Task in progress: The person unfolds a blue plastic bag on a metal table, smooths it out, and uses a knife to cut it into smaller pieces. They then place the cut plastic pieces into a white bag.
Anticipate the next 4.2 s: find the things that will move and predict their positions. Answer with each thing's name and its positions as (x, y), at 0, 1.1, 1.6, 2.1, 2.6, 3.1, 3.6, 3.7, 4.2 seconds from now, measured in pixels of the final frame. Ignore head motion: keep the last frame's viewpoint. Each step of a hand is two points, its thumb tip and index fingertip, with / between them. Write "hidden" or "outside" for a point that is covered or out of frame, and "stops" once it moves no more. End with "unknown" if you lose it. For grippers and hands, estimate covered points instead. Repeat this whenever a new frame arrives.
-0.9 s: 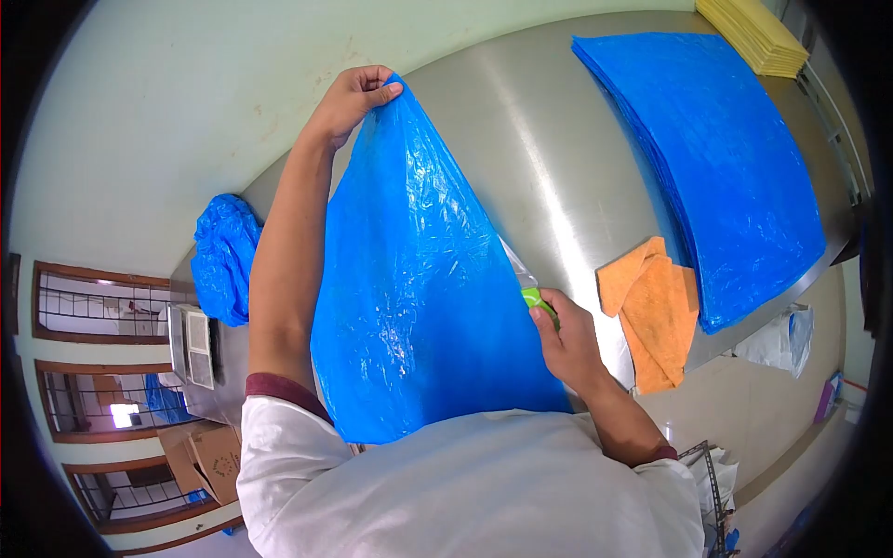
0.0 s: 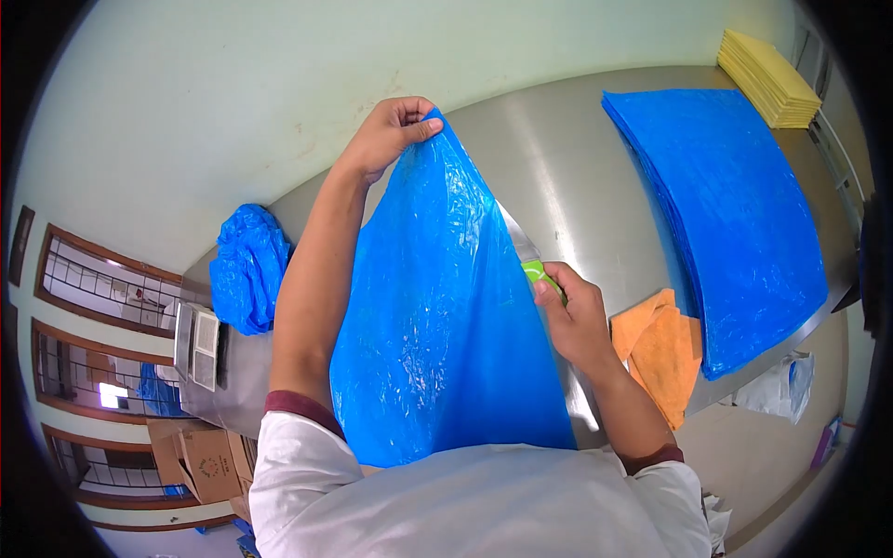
blue plastic sheet: (440, 318) (433, 319) (433, 320) (437, 335) (465, 389) (698, 335) (787, 213) (785, 209) (779, 211)
knife with green handle: (530, 261) (498, 181) (516, 109) (570, 249) (602, 293) hidden hidden hidden hidden
left hand: (445, 124)/(439, 127) (440, 111)/(438, 115) (441, 111)/(438, 115) (427, 113)/(426, 110) (403, 92)/(404, 91) outside (720, 28)/(717, 26) (722, 43)/(719, 42) (728, 81)/(723, 78)
right hand: (540, 281)/(536, 275) (516, 208)/(514, 198) (530, 154)/(525, 151) (571, 265)/(580, 251) (540, 455)/(562, 443) (736, 434)/(739, 430) (826, 300)/(825, 298) (829, 290)/(828, 288) (827, 282)/(827, 282)

